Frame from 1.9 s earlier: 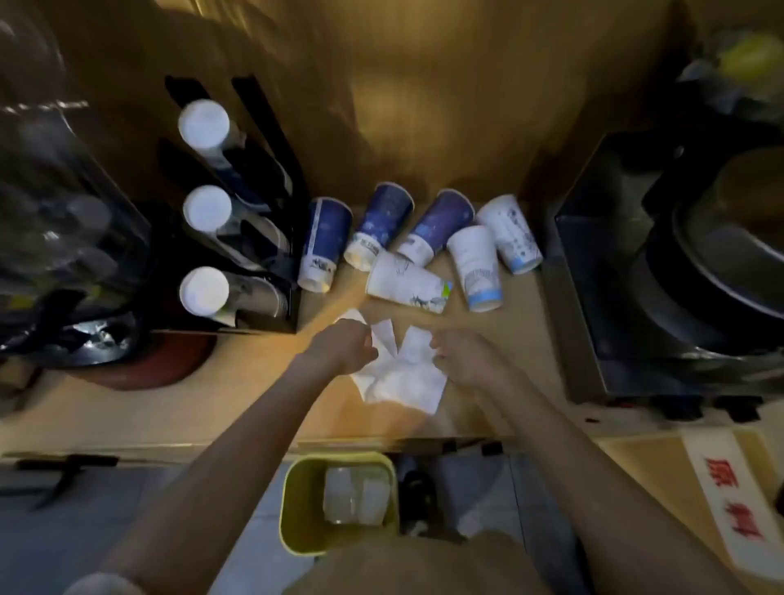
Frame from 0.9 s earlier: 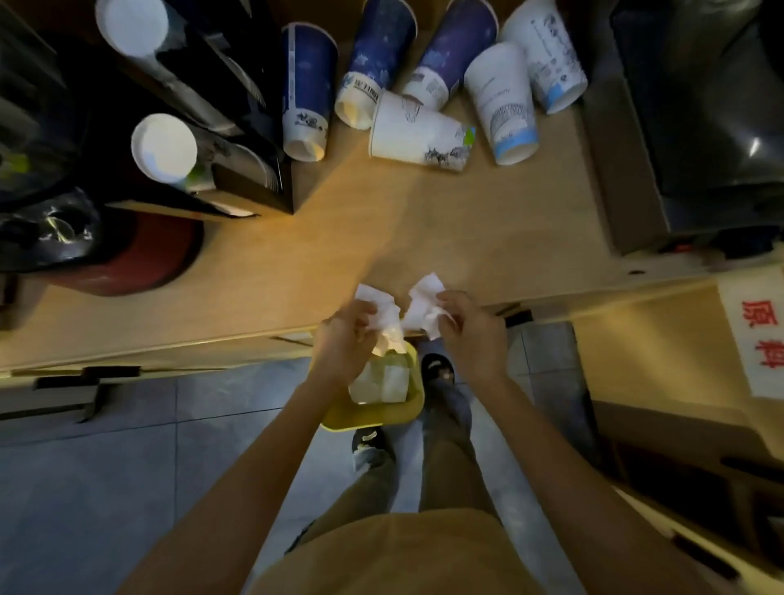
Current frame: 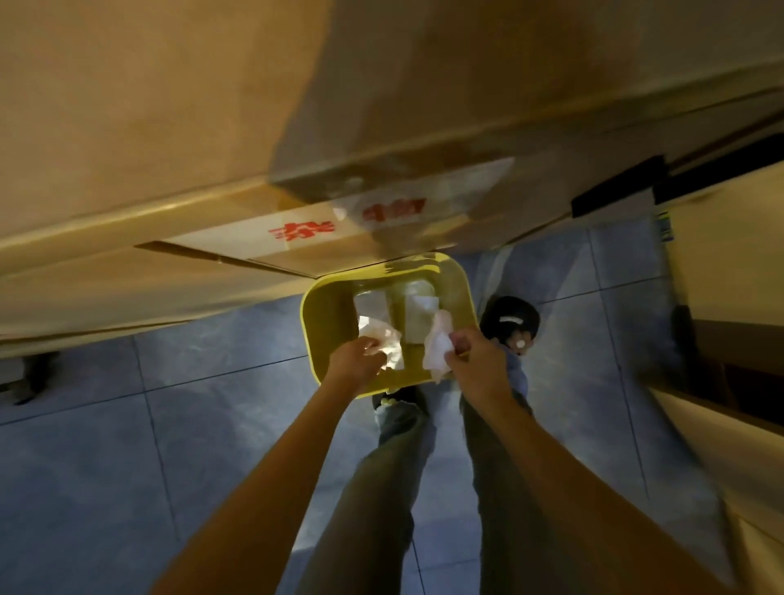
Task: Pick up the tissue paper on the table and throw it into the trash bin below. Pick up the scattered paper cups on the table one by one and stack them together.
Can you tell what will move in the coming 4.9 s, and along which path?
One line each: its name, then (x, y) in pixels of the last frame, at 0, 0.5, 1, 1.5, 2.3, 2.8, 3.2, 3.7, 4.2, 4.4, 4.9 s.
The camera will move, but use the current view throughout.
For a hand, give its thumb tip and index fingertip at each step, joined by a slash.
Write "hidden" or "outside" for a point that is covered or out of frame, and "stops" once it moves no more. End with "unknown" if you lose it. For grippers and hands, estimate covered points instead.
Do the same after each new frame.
white tissue paper: (437, 345) (418, 315) (418, 315) (418, 315) hidden hidden hidden hidden hidden hidden hidden
left hand: (385, 357)/(379, 347) (378, 341)/(378, 340) (406, 196)/(430, 248) unknown
right hand: (452, 349)/(451, 336) (442, 326)/(438, 315) (432, 210)/(430, 248) unknown

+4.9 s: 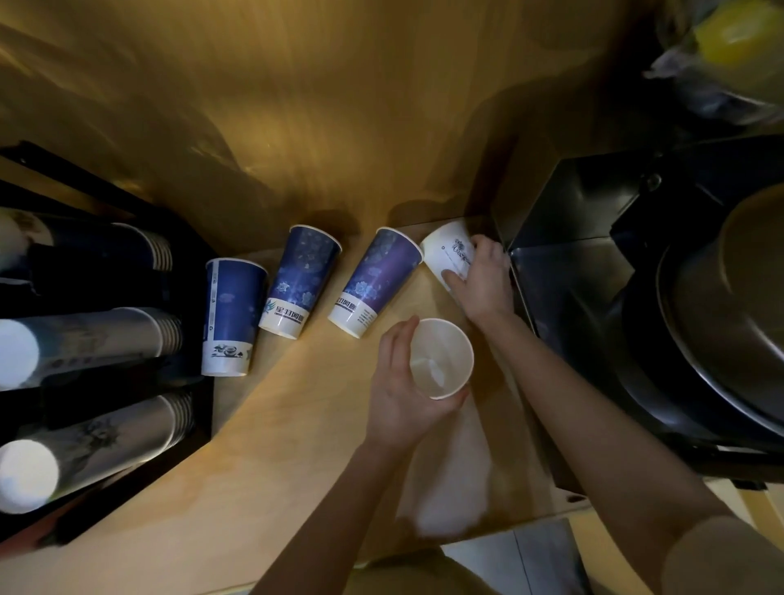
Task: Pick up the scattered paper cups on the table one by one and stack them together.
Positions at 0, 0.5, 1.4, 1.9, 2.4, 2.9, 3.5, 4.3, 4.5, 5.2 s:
white paper cup with blue band: (436, 372) (436, 371) (430, 383) (500, 359) (472, 360) (477, 345) stops
white paper cup with ink drawing: (451, 255) (458, 241) (431, 358) (502, 333) (485, 333) (498, 332) stops
blue paper cup with white stripe: (233, 317) (233, 317) (233, 317) (233, 317) (233, 317) (227, 297) (244, 302) (183, 230) (258, 280) (298, 324)
dark blue patterned paper cup: (300, 281) (300, 281) (300, 281) (300, 281) (300, 281) (292, 281) (301, 277) (316, 330) (331, 341) (309, 349)
left hand: (468, 390)/(416, 317) (464, 389)/(416, 317) (467, 387)/(404, 331) (527, 365)/(472, 297) (455, 364)/(421, 299) (243, 323)/(202, 289) (244, 334)/(205, 303) (236, 290)/(139, 232) (295, 340)/(214, 272) (326, 361)/(252, 300)
right hand: (449, 269)/(476, 237) (449, 255)/(500, 222) (427, 390)/(460, 325) (522, 344)/(532, 312) (492, 292)/(509, 283) (285, 271)/(312, 247) (265, 292)/(306, 266) (298, 380)/(326, 321) (299, 380)/(327, 326) (331, 358)/(335, 322)

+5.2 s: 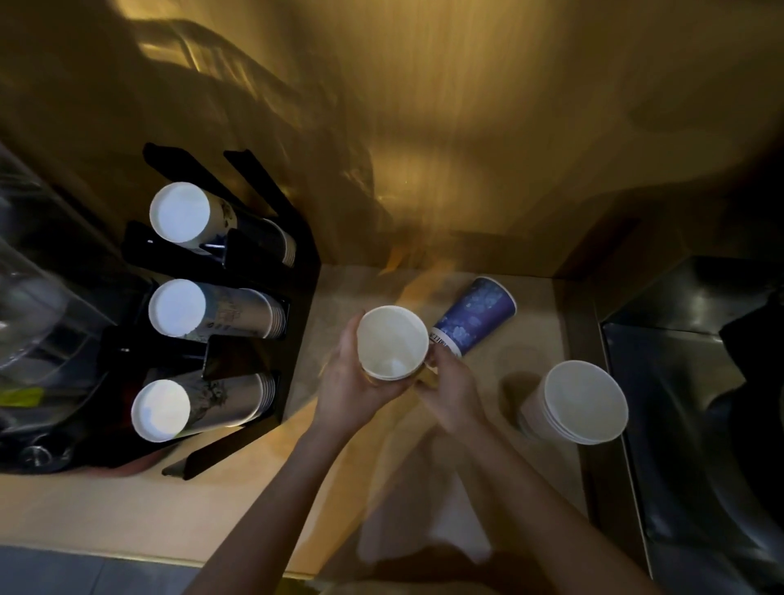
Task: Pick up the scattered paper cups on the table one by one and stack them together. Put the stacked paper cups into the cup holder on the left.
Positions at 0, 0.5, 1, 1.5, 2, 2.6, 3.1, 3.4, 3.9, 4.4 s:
dark blue patterned paper cup: (393, 367) (390, 367) (389, 367) (392, 365) (391, 371) (395, 343) (271, 214) (112, 122) (134, 154) (199, 203)
purple-blue patterned paper cup: (472, 318) (458, 306) (428, 289) (435, 260) (394, 316) (397, 320) hidden hidden hidden hidden
left hand: (418, 384)/(364, 312) (417, 382)/(369, 315) (413, 385)/(370, 318) (415, 381)/(373, 315) (417, 385)/(372, 320) (388, 378)/(374, 282) (156, 335)/(190, 282) outside (23, 153)/outside (181, 216)/(129, 148)
right hand: (411, 380)/(420, 348) (439, 325)/(442, 338) (422, 282)/(420, 301) (443, 253)/(438, 270) (392, 359)/(427, 263) (443, 296)/(418, 342) (194, 370)/(244, 271) (96, 257)/(160, 129) (138, 240)/(173, 136) (180, 217)/(190, 149)

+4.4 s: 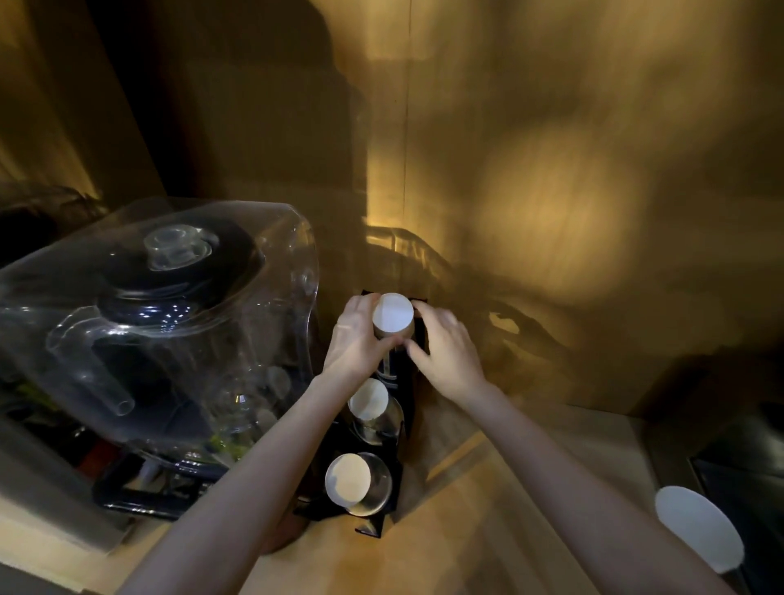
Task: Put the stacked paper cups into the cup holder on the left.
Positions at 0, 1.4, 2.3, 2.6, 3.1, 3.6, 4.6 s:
white paper cup with blue band: (692, 532) (684, 553) (571, 391) (475, 397) (362, 447) (341, 467) (354, 488)
white paper cup with ink drawing: (699, 528) (695, 527) (578, 439) hidden hidden hidden hidden
left hand: (405, 337)/(379, 296) (680, 501)/(645, 502) (563, 404)/(574, 448) (474, 490)/(461, 430) (338, 526)/(335, 419) (338, 495)/(322, 420) (369, 479)/(344, 454)
right hand: (404, 338)/(413, 299) (754, 550)/(777, 540) (604, 461)/(621, 434) (524, 450)/(505, 433) (329, 514)/(373, 450) (336, 510)/(369, 443) (372, 467)/(373, 453)

